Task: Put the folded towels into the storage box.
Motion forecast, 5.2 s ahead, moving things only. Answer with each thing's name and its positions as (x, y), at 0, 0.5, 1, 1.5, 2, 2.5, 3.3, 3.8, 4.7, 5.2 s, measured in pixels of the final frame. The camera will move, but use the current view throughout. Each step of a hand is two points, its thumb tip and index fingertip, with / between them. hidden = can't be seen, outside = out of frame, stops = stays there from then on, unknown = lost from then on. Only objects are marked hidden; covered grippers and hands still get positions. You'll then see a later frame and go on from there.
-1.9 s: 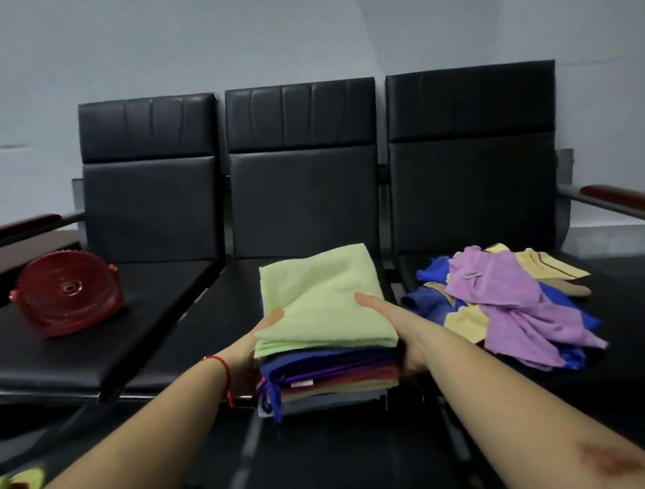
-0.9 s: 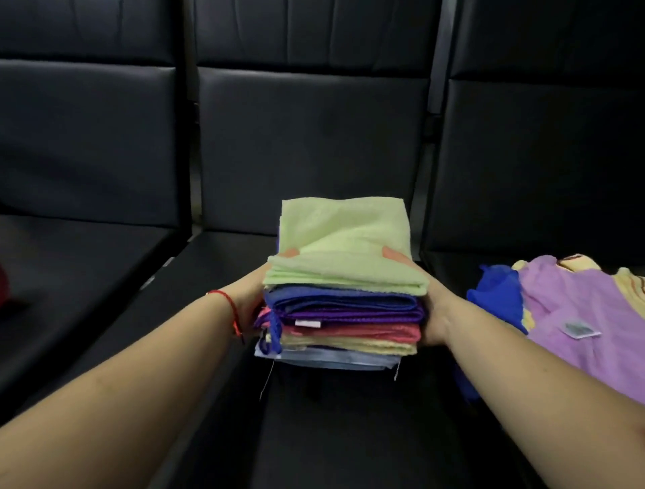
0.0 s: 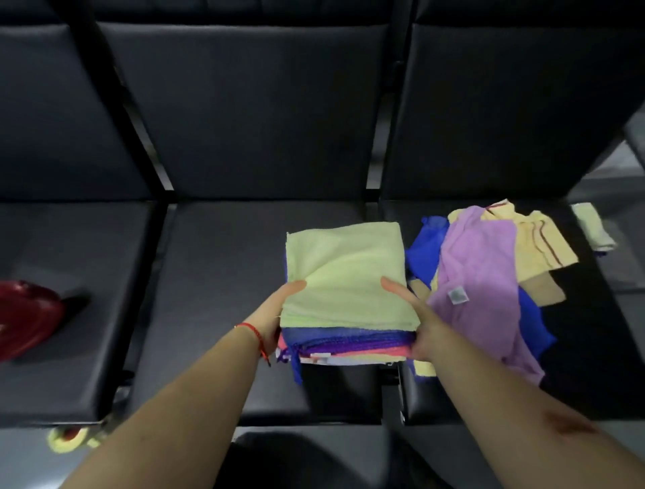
stack of folded towels with light green top: (347, 292) outside outside hidden hidden outside outside outside (636, 237) (640, 233)
left hand: (307, 283)/(319, 295) outside outside unknown
right hand: (375, 284)/(368, 297) outside unknown

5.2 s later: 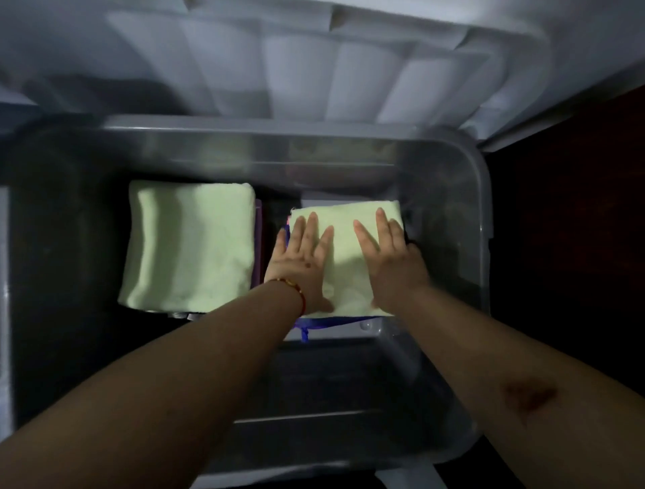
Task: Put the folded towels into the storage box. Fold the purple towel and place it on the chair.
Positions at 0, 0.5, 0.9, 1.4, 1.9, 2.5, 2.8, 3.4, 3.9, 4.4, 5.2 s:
left hand: (335, 299)/(328, 221) (321, 316)/(312, 232) unknown
right hand: (373, 279)/(358, 214) (403, 309)/(385, 222) unknown

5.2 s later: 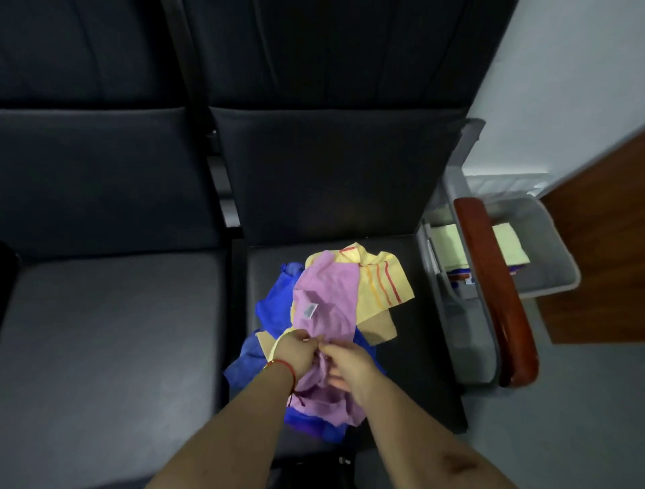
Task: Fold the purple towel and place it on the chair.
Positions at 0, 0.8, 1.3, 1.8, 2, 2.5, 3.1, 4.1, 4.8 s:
purple towel: (326, 333) (255, 337) (69, 302) (54, 316) (99, 334) (168, 372) (208, 277) (169, 328) (164, 339)
left hand: (324, 338)/(313, 354) outside outside outside outside outside/(1, 376) (147, 305)/(142, 298) (103, 446)/(101, 456) (62, 451)/(61, 454)
right hand: (320, 350)/(318, 355) (45, 329)/(88, 326) outside outside outside (120, 366)/(100, 375) (158, 308)/(162, 301) (79, 481)/outside (131, 450)/(100, 424)

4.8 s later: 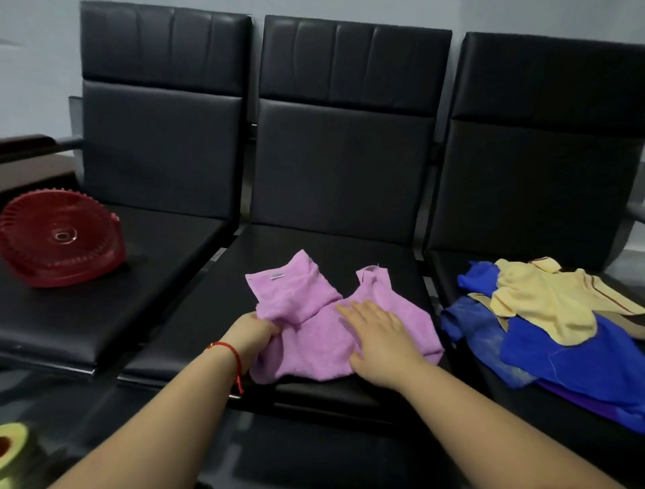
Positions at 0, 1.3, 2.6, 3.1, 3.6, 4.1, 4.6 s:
purple towel: (328, 328) (343, 398) (347, 405) (340, 440) (357, 423) (355, 470) (351, 410)
left hand: (280, 331)/(281, 331) (300, 279)/(341, 307) (246, 294)/(254, 281) (224, 336)/(250, 282) (230, 338)/(238, 327) (217, 359)/(230, 332) (204, 310)/(218, 317)
right hand: (355, 349)/(335, 302) (334, 337)/(321, 348) (463, 385)/(443, 351) (467, 417)/(453, 387) (489, 368)/(467, 353) (476, 398)/(479, 403) (525, 335)/(498, 336)

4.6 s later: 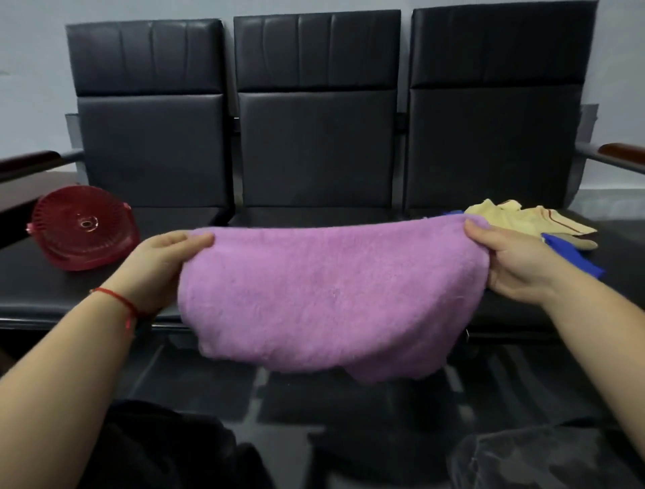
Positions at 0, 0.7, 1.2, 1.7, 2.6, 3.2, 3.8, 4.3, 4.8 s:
purple towel: (335, 297) (332, 319) (327, 278) (326, 276) (329, 266) (328, 268) (327, 266) (329, 274) (328, 275)
left hand: (216, 238)/(226, 245) (275, 262)/(276, 264) (291, 235)/(284, 224) (304, 246)/(283, 240) (254, 287)/(242, 290) (257, 287)/(239, 294) (231, 239)/(230, 243) (235, 303)/(231, 306) (237, 289)/(241, 296)
right hand: (456, 225)/(439, 230) (372, 270)/(381, 247) (356, 232)/(363, 224) (340, 253)/(349, 238) (411, 292)/(420, 291) (415, 278)/(419, 284) (417, 229)/(416, 232) (417, 301)/(425, 302) (417, 305)/(421, 307)

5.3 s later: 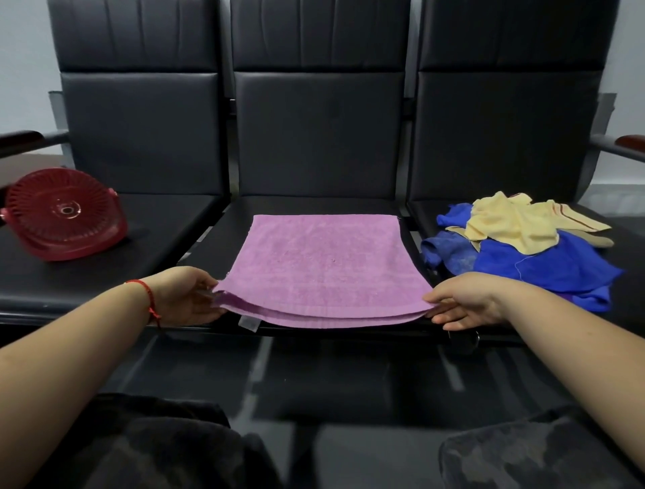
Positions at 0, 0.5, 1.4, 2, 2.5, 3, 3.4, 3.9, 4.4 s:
purple towel: (328, 270) (327, 265) (337, 311) (329, 294) (326, 239) (328, 255) (329, 258) (300, 257) (276, 260)
left hand: (214, 290)/(221, 295) (217, 296)/(223, 297) (197, 201)/(204, 189) (229, 213)/(233, 205) (237, 191)/(242, 182) (238, 275)/(236, 273) (248, 279)/(236, 287) (245, 281)/(244, 281) (251, 260)/(246, 273)
right hand: (423, 302)/(426, 304) (430, 287)/(429, 287) (461, 177)/(452, 173) (421, 211)/(410, 198) (411, 189)/(401, 177) (423, 265)/(418, 270) (411, 272)/(423, 277) (343, 178)/(345, 192) (278, 242)/(288, 239)

